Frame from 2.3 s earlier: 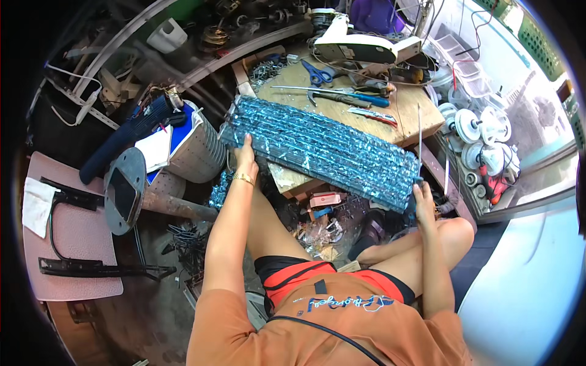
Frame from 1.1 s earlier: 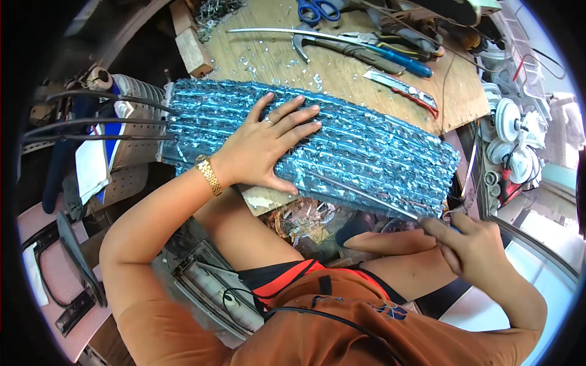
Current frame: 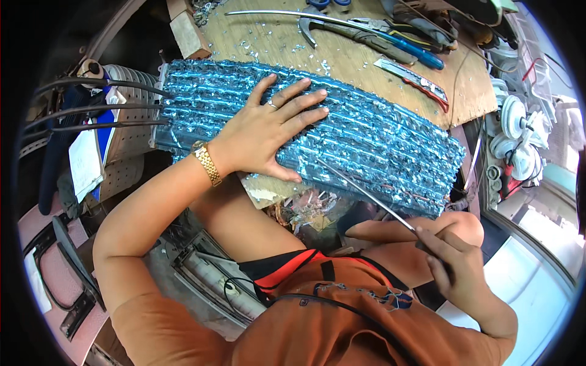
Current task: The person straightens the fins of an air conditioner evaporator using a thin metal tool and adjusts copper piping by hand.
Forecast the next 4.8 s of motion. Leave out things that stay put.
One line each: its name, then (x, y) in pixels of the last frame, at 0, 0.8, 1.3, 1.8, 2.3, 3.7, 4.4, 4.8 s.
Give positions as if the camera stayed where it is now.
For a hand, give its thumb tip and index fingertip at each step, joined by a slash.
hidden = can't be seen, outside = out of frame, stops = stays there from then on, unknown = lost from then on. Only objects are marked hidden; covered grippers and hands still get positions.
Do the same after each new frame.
screwdriver with black and blue handle: (389, 210) (399, 217) (397, 220) (396, 215) (392, 216) (392, 213) stops
right hand: (431, 261)/(419, 236) (440, 269)/(426, 243) (433, 260)/(425, 233) (440, 254)/(428, 227) (433, 256)/(423, 229) (434, 253)/(423, 224) (434, 253)/(425, 229) (438, 257)/(425, 237)

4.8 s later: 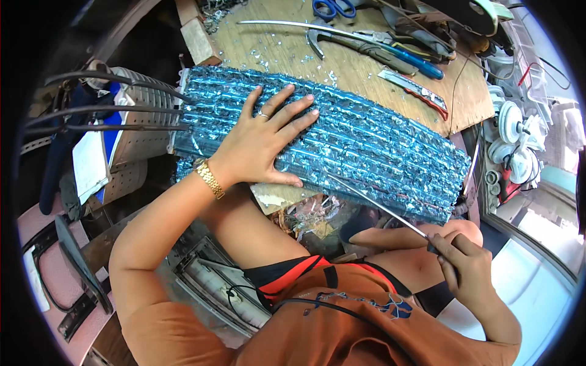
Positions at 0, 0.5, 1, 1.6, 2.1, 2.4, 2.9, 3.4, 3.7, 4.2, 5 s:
blue finned evaporator coil: (325, 137) (325, 137) (334, 140) (331, 141) (340, 139) (325, 136) (323, 134) stops
screwdriver with black and blue handle: (398, 218) (399, 206) (400, 211) (389, 202) (348, 73) (334, 76) stops
red utility knife: (415, 91) (415, 91) (415, 91) (415, 91) (415, 91) (399, 77) hidden hidden hidden hidden (358, 71)
left hand: (300, 184)/(315, 112) (302, 188)/(314, 113) (296, 182)/(312, 108) (302, 188)/(312, 112) (285, 139)/(287, 102) (289, 134)/(291, 104) (291, 132)/(291, 100) (297, 130)/(294, 97) (295, 130)/(293, 98) (296, 131)/(297, 98) (288, 119)/(283, 94)
right hand: (443, 259)/(432, 241) (448, 251)/(435, 230) (439, 248)/(430, 227) (432, 238)/(423, 217) (382, 115)/(383, 93) (405, 87)/(404, 79) (357, 146)/(363, 128) (334, 163)/(341, 154) (335, 164)/(343, 156) (350, 167)/(356, 158) (358, 76)/(365, 67)

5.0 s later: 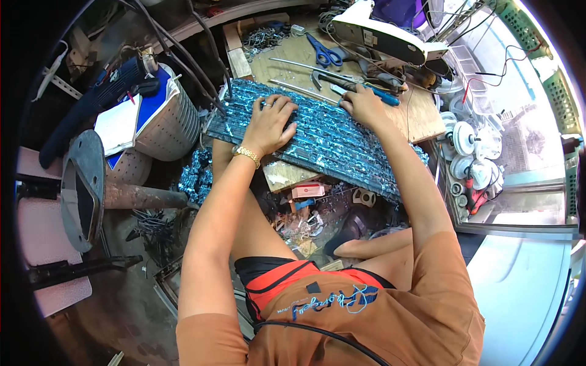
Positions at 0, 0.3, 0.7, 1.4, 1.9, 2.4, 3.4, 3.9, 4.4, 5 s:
blue finned evaporator coil: (316, 135) (318, 136) (318, 140) (325, 138) (327, 139) (328, 141) (316, 138) (314, 138) (311, 139) (314, 131)
screwdriver with black and blue handle: (316, 94) (328, 98) (371, 123) (377, 168) (364, 152) (386, 164) (331, 72) stops
left hand: (295, 125)/(294, 108) (296, 123)/(294, 107) (277, 131)/(271, 103) (290, 166)/(305, 115) unknown
right hand: (341, 105)/(345, 101) (341, 105)/(348, 97) (392, 145)/(387, 126) (416, 196)/(396, 184) (413, 191)/(394, 187) (421, 204)/(410, 189) (351, 102)/(349, 94) (358, 102)/(357, 95) (358, 98)/(357, 88) (327, 152)/(303, 141)

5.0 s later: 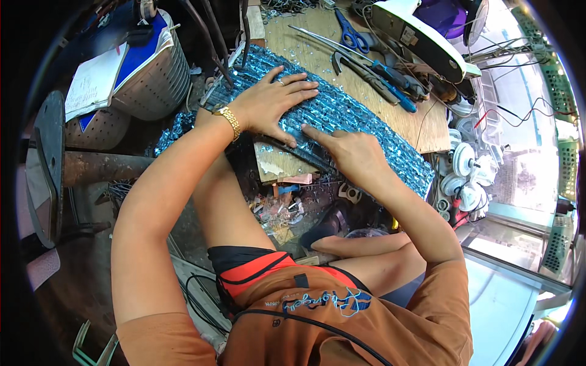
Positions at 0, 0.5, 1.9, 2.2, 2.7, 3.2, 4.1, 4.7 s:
blue finned evaporator coil: (322, 119) (323, 119) hidden (328, 121) (336, 128) (320, 126) (337, 133) (337, 134)
screwdriver with black and blue handle: (357, 56) (357, 56) (357, 56) (357, 56) (357, 56) (365, 59) (385, 65) (398, 182)
red utility knife: hidden hidden hidden hidden (358, 75) (331, 75) stops
right hand: (333, 148)/(308, 129) (334, 150)/(308, 131) (353, 165)/(323, 148) (367, 174)/(338, 154) (364, 90)/(360, 73) (381, 94)/(387, 81) (412, 94)/(418, 81) (420, 221)/(415, 197)

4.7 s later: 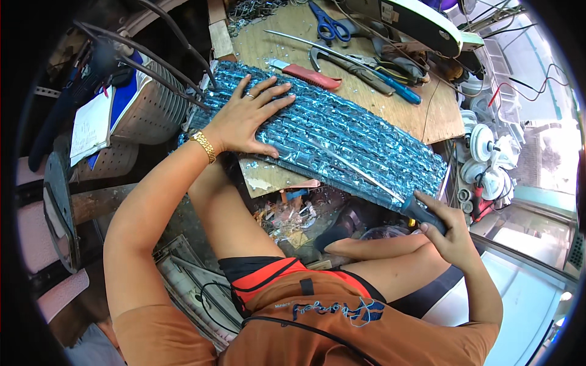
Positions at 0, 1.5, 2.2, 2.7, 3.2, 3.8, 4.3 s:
screwdriver with black and blue handle: (385, 189) (378, 201) (380, 205) (372, 212) (384, 224) (383, 208) (389, 212)
right hand: (422, 227)/(416, 199) (417, 242)/(407, 219) (418, 248)/(410, 226) (408, 257)/(404, 234) (413, 267)/(409, 243) (423, 243)/(415, 226) (421, 255)/(415, 234)

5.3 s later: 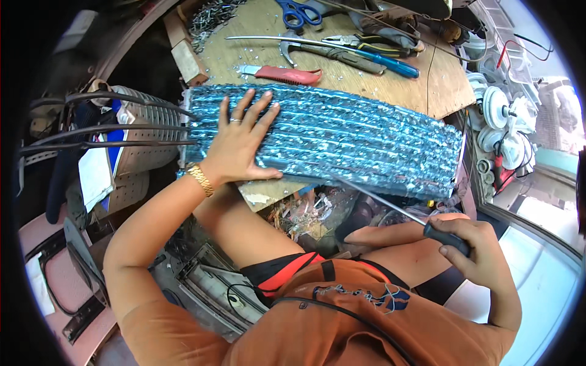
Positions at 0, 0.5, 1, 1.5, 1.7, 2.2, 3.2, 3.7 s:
screwdriver with black and blue handle: (407, 214) (399, 222) (375, 204) (374, 202) (381, 202) (384, 201) (380, 208) (390, 212)
left hand: (280, 176)/(277, 107) (272, 179)/(278, 114) (275, 180)/(280, 114) (274, 183)/(279, 117) (273, 180)/(278, 115) (273, 186)/(277, 117) (273, 180)/(279, 114) (274, 186)/(277, 116)
right hand: (443, 252)/(434, 229) (445, 264)/(434, 240) (425, 235)/(412, 214) (423, 231)/(405, 211) (428, 236)/(415, 214) (437, 232)/(421, 207) (427, 241)/(416, 221) (430, 240)/(425, 223)

